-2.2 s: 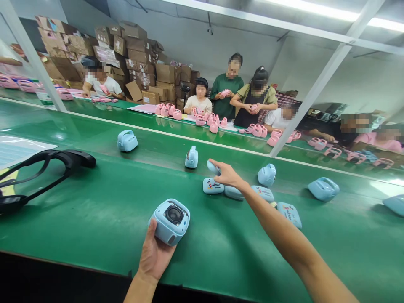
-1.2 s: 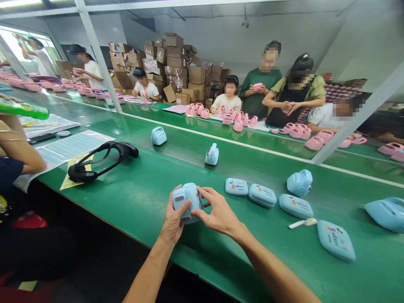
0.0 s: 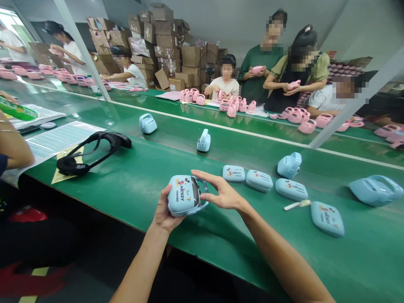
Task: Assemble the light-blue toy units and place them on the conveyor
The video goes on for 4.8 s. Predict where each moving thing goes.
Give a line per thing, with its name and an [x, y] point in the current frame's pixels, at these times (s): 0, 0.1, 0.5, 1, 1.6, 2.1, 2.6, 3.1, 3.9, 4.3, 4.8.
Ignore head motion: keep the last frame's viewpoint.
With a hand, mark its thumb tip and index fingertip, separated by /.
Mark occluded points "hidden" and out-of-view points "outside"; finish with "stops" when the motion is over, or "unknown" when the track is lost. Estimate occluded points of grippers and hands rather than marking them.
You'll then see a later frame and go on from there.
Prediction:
light-blue toy speaker body with handle: [188, 197] [189, 197] [186, 199] [186, 203] [185, 203] [190, 202] [189, 186] [187, 191] [184, 186] [181, 186] [203, 168]
light-blue Mickey cover: [181, 194] [183, 194] [191, 199] [192, 201] [191, 202] [185, 198] [185, 195] [186, 204] [185, 197] [177, 194] [199, 173]
left hand: [175, 183]/[185, 180] [178, 184]/[185, 181] [184, 188]/[186, 181] [187, 195]/[184, 185] [188, 194]/[185, 186] [181, 189]/[185, 186] [173, 182]/[177, 175] [167, 176]/[179, 182] [165, 172]/[176, 180] [169, 174]/[176, 178] [178, 175]/[180, 176]
right hand: [196, 201]/[189, 173] [191, 218]/[186, 175] [188, 228]/[182, 182] [192, 229]/[183, 188] [189, 232]/[181, 189] [195, 198]/[191, 176] [192, 200]/[197, 171] [190, 197]/[191, 180] [199, 167]/[185, 178] [194, 170]/[185, 177] [203, 153]/[205, 162]

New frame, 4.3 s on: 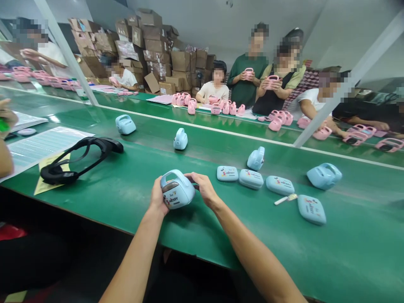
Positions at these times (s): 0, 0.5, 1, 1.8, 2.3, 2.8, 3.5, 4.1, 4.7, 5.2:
light-blue toy speaker body with handle: [177, 189] [198, 170] [223, 146] [204, 143] [201, 147] [210, 149] [206, 139] stops
light-blue Mickey cover: [174, 197] [195, 175] [220, 148] hidden hidden hidden hidden hidden hidden hidden
light-blue toy speaker body with handle: [256, 158] [256, 158] [256, 158] [256, 158] [256, 158] [256, 158] [243, 146] [202, 175] [185, 185] [181, 189]
light-blue Mickey cover: [227, 173] [227, 173] [227, 173] [227, 173] [227, 173] [227, 173] [227, 173] [227, 173] [223, 168] [196, 181]
left hand: [165, 177]/[172, 181] [174, 178]/[176, 179] [187, 194]/[189, 195] [187, 196]/[190, 197] [190, 208]/[193, 204] [189, 206]/[194, 204] [186, 194]/[189, 195] [171, 173]/[192, 165] [164, 181]/[176, 176] [180, 187]/[175, 180]
right hand: [190, 171]/[181, 179] [198, 155]/[200, 164] [222, 147]/[222, 148] [233, 149]/[228, 141] [204, 150]/[205, 144] [215, 155]/[219, 148] [246, 148]/[240, 146] [201, 162]/[208, 172] [227, 177]/[223, 167] [193, 186]/[193, 176]

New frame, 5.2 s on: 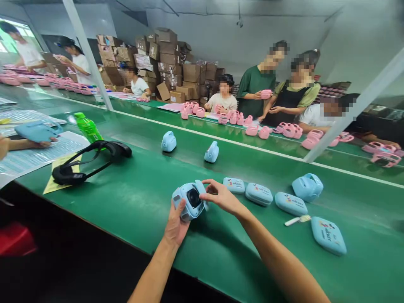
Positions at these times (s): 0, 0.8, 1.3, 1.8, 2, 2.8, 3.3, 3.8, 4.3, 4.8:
light-blue toy speaker body with handle: [187, 201] [192, 206] [193, 207] [188, 207] [190, 207] [187, 202] [181, 194] [182, 193] stops
light-blue Mickey cover: [202, 193] [195, 206] [189, 206] [183, 207] [186, 206] [180, 201] [174, 193] [177, 193] [185, 192] [184, 194]
left hand: [185, 198]/[180, 189] [188, 199]/[189, 193] [182, 198]/[188, 193] [175, 198]/[190, 190] [178, 199]/[188, 190] [174, 195]/[182, 181] [168, 188]/[173, 181] [170, 186]/[174, 182] [187, 196]/[171, 184] [180, 191]/[173, 185]
right hand: [198, 197]/[199, 186] [201, 227]/[191, 190] [201, 213]/[193, 188] [208, 189]/[201, 177] [204, 191]/[193, 190] [210, 186]/[204, 193] [210, 188]/[206, 184] [208, 190]/[201, 192] stops

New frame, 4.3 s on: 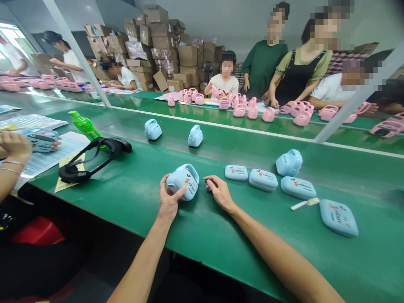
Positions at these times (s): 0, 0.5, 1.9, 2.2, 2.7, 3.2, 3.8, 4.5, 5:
light-blue toy speaker body with handle: [183, 182] [185, 183] [187, 194] [187, 195] [186, 195] [181, 186] [188, 187] [188, 185] [211, 154]
light-blue Mickey cover: [184, 183] [183, 186] [195, 195] [195, 196] [194, 197] [177, 186] [190, 198] [189, 198] [207, 158]
left hand: [186, 187]/[171, 176] [179, 182]/[173, 176] [190, 191]/[184, 179] [189, 191]/[184, 180] [189, 189]/[184, 180] [170, 180]/[176, 175] [171, 175]/[181, 185] [168, 177]/[178, 179] [155, 173]/[160, 167]
right hand: [207, 181]/[202, 181] [206, 181]/[201, 181] [192, 219]/[185, 180] [192, 218]/[183, 181] [187, 221]/[182, 180] [198, 183]/[197, 174] [191, 185]/[195, 169] [207, 172]/[194, 178] [215, 145]/[214, 149]

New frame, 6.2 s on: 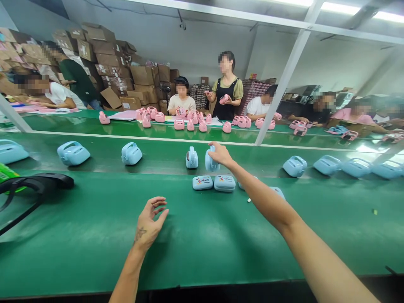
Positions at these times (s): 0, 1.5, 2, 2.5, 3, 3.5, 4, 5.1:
light-blue toy speaker body with handle: [212, 159] [148, 220] [148, 222] [159, 207] [158, 209] [159, 207] [157, 208] [158, 210]
light-blue Mickey cover: [203, 182] [168, 204] [164, 213] [160, 207] [168, 208] [155, 209] [150, 213] [169, 209]
left hand: [168, 210]/[158, 201] [146, 216]/[141, 209] [155, 214]/[148, 206] [156, 200]/[160, 196] [164, 205]/[161, 198] [151, 202]/[160, 196] [145, 205]/[159, 194] [166, 208]/[154, 197]
right hand: [211, 154]/[208, 146] [165, 208]/[163, 198] [156, 227]/[159, 201] [168, 224]/[161, 195] [167, 231]/[159, 197] [178, 194]/[175, 188] [177, 199]/[173, 196] [169, 233]/[155, 201]

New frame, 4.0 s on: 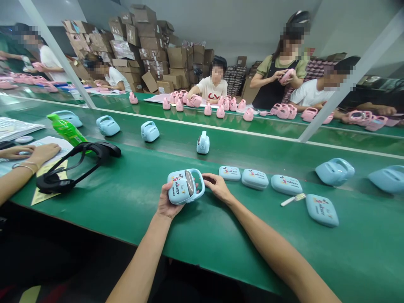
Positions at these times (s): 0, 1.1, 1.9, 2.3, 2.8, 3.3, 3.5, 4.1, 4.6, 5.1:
light-blue Mickey cover: [177, 188] [195, 189] [195, 188] [195, 188] [194, 188] [195, 189] [194, 190] [192, 190] [188, 188] [184, 188]
left hand: [174, 180]/[185, 172] [193, 187]/[181, 174] [192, 186]/[183, 176] [184, 181]/[182, 172] [188, 185]/[182, 174] [191, 186]/[181, 175] [191, 186]/[182, 176] [187, 184]/[182, 177] [184, 180]/[188, 176] [179, 188]/[177, 172]
right hand: [202, 181]/[198, 177] [193, 210]/[183, 178] [193, 210]/[182, 179] [194, 211]/[186, 173] [193, 211]/[185, 175] [194, 210]/[184, 178] [193, 213]/[184, 179] [187, 216]/[181, 177] [193, 192]/[187, 174] [190, 196]/[190, 163]

